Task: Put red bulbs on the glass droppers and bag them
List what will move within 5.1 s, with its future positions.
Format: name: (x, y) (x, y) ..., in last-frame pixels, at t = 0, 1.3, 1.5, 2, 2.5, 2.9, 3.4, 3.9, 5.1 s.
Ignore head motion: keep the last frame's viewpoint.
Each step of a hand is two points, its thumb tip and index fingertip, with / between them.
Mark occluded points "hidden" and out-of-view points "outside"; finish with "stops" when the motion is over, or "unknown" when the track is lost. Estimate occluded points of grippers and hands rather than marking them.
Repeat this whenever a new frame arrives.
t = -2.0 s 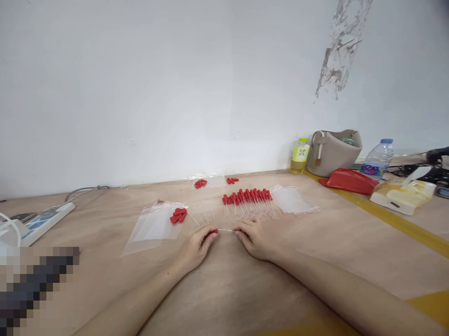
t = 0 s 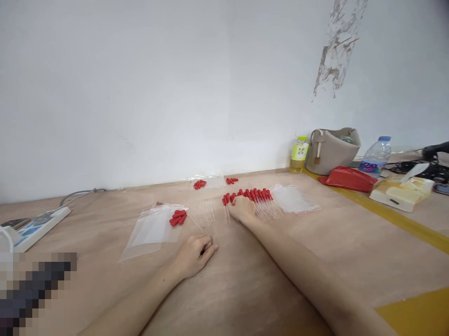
red rubber bulb: hidden hidden (182, 219) (219, 240) (220, 235) (220, 239) (222, 245) (221, 241) (239, 198)
clear glass dropper tube: hidden hidden hidden (244, 225) (233, 234) (232, 239) (233, 243) (233, 242) (241, 209)
left hand: (215, 246)/(206, 255) (184, 219)/(181, 221) (188, 219)/(186, 224) (221, 242)/(227, 238) (221, 236)/(225, 237) (223, 241)/(226, 241) (227, 247)/(228, 251) (223, 243)/(227, 232) (211, 232)/(208, 235)
right hand: (232, 203)/(233, 208) (212, 214)/(213, 212) (224, 209)/(223, 209) (251, 226)/(248, 229) (241, 237)/(238, 239) (240, 240)/(235, 243) (241, 241)/(240, 247) (237, 240)/(239, 243) (237, 203)/(241, 207)

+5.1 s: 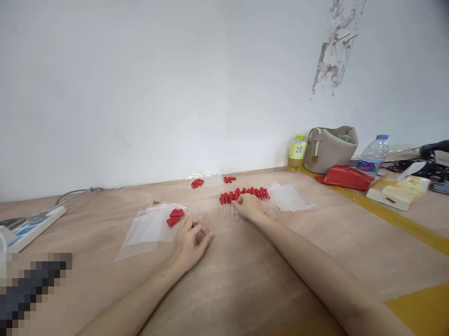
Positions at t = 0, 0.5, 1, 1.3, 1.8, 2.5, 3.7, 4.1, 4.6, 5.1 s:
red rubber bulb: hidden hidden hidden (195, 211) (196, 210) (215, 229) (214, 242) (215, 243) (245, 190) (246, 193)
clear glass dropper tube: hidden hidden hidden hidden (242, 214) (239, 217) (226, 239) (226, 242) (252, 204) hidden
clear plastic zip bag: (168, 222) (167, 219) (179, 215) stops
left hand: (207, 231)/(204, 234) (187, 211)/(187, 208) (202, 211)/(201, 204) (201, 212)/(199, 206) (198, 212)/(198, 214) (216, 228)/(217, 226) (221, 244)/(221, 246) (220, 243)/(223, 244) (198, 229)/(197, 224) (196, 226)/(197, 225)
right hand: (234, 201)/(238, 206) (207, 212)/(207, 208) (218, 210)/(218, 201) (242, 211)/(238, 203) (247, 216)/(244, 219) (243, 220)/(237, 219) (233, 239)/(231, 245) (228, 240)/(227, 247) (251, 202)/(250, 209) (245, 197)/(249, 201)

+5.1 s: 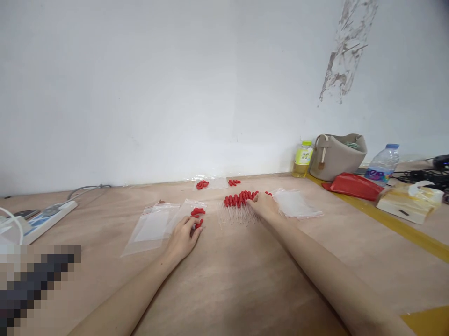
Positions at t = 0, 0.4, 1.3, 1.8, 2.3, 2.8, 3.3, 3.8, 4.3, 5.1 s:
red rubber bulb: (199, 224) (198, 223) (212, 230) (211, 231) (213, 240) (215, 239) (241, 208) (239, 199) hidden hidden
clear glass dropper tube: hidden (221, 220) (232, 225) (224, 231) (227, 237) (226, 237) (246, 223) hidden hidden hidden
red rubber bulb: hidden hidden (193, 218) (193, 218) (193, 218) (193, 218) (195, 217) (194, 218) (194, 220) (213, 227)
clear glass dropper tube: hidden hidden hidden hidden hidden hidden hidden hidden (218, 220) (235, 219)
left hand: (201, 227)/(202, 225) (199, 225)/(201, 220) (215, 233)/(217, 235) (215, 234)/(215, 237) (219, 241)/(221, 245) (221, 240)/(223, 242) (196, 218)/(198, 215) (196, 219)/(200, 215) (195, 221)/(198, 221) (214, 230)/(216, 228)
right hand: (250, 200)/(254, 204) (221, 212)/(224, 213) (240, 228)/(234, 225) (233, 236)/(228, 235) (234, 236)/(233, 240) (230, 235)/(232, 243) (242, 212)/(245, 220) (236, 204)/(239, 206) (217, 212)/(222, 212) (240, 221)/(234, 219)

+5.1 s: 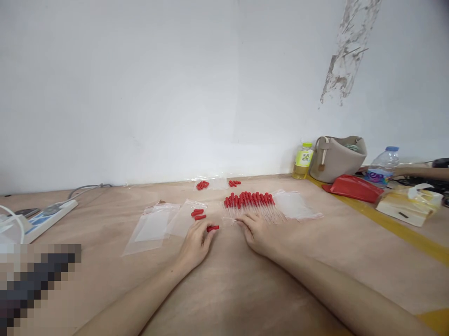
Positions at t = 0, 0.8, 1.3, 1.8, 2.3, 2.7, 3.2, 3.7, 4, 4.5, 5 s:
red rubber bulb: (213, 228) (213, 231) (217, 240) (217, 239) (241, 196) (241, 199) hidden hidden hidden hidden hidden
clear glass dropper tube: (235, 220) (226, 233) (228, 238) (226, 239) (247, 212) (241, 212) hidden hidden hidden hidden hidden
red rubber bulb: (200, 217) (200, 217) (200, 217) (200, 217) (200, 216) (199, 220) (197, 216) (213, 230) (217, 230) (217, 230) (223, 243)
clear glass dropper tube: hidden hidden hidden hidden hidden hidden (223, 219) (225, 216) (233, 227) (229, 230) (232, 240)
left hand: (214, 230)/(217, 229) (216, 233)/(219, 233) (221, 242)/(223, 244) (221, 240)/(224, 240) (199, 222)/(202, 214) (199, 222)/(201, 222) (195, 220)/(202, 214) (214, 231)/(216, 231) (219, 233)/(223, 234) (219, 232)/(222, 236) (225, 244)/(228, 250)
right hand: (240, 222)/(234, 220) (234, 236)/(230, 237) (236, 236)/(233, 241) (231, 239)/(232, 244) (244, 205)/(248, 214) (238, 205)/(244, 211) (222, 211)/(224, 211) (228, 217)/(229, 216) (242, 230)/(235, 227) (238, 234)/(234, 235) (241, 237)/(237, 241)

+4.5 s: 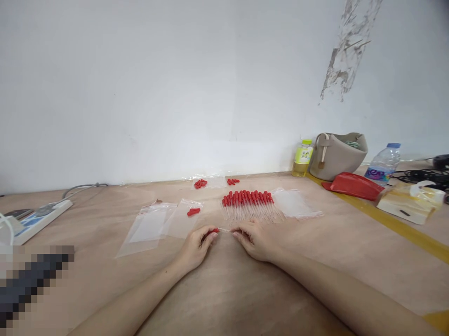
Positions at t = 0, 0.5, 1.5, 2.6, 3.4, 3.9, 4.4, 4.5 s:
red rubber bulb: (213, 231) (219, 244) (227, 208) (212, 204) stops
clear glass dropper tube: (226, 231) (230, 240) (238, 229) (213, 217) stops
red rubber bulb: (196, 211) (196, 211) (196, 211) (196, 211) (210, 227) (215, 235) stops
clear glass dropper tube: hidden hidden hidden hidden (235, 217) (230, 235) stops
left hand: (216, 233)/(219, 236) (222, 245)/(225, 251) (199, 222)/(199, 215) (195, 208)/(194, 209) (212, 230)/(216, 230) (219, 240)/(219, 237) stops
right hand: (236, 234)/(231, 235) (239, 237)/(234, 241) (238, 223)/(240, 233) (219, 208)/(223, 210) (239, 219)/(233, 217) (240, 237)/(236, 239) (238, 238)/(234, 240) (237, 238)/(233, 241)

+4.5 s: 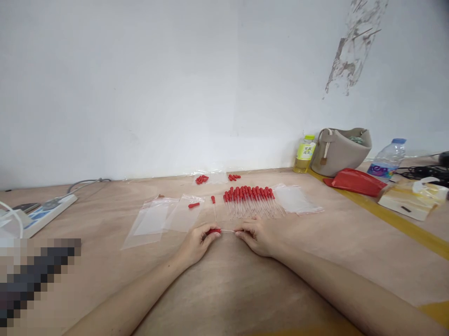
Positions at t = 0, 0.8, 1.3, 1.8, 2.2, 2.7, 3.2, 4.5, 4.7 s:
red rubber bulb: (215, 231) (218, 238) (227, 201) (218, 200) stops
clear glass dropper tube: (229, 231) (230, 237) (236, 218) (218, 213) stops
red rubber bulb: (194, 205) (194, 205) (194, 205) (194, 205) (193, 204) (203, 212) (214, 232) (222, 241) (222, 244)
clear glass dropper tube: hidden hidden hidden hidden hidden (226, 216) (230, 239) stops
left hand: (219, 233)/(221, 232) (224, 239)/(226, 241) (195, 214)/(195, 210) (191, 216)/(191, 211) (196, 206)/(194, 202) (206, 213)/(207, 213) (219, 235)/(220, 233) (227, 243)/(229, 248) (228, 245)/(228, 251)
right hand: (238, 232)/(234, 235) (235, 235)/(236, 243) (235, 213)/(240, 222) (222, 203)/(224, 207) (223, 204)/(225, 207) (234, 218)/(237, 219) (235, 242)/(239, 239) (237, 236)/(240, 239) (235, 240)/(238, 244)

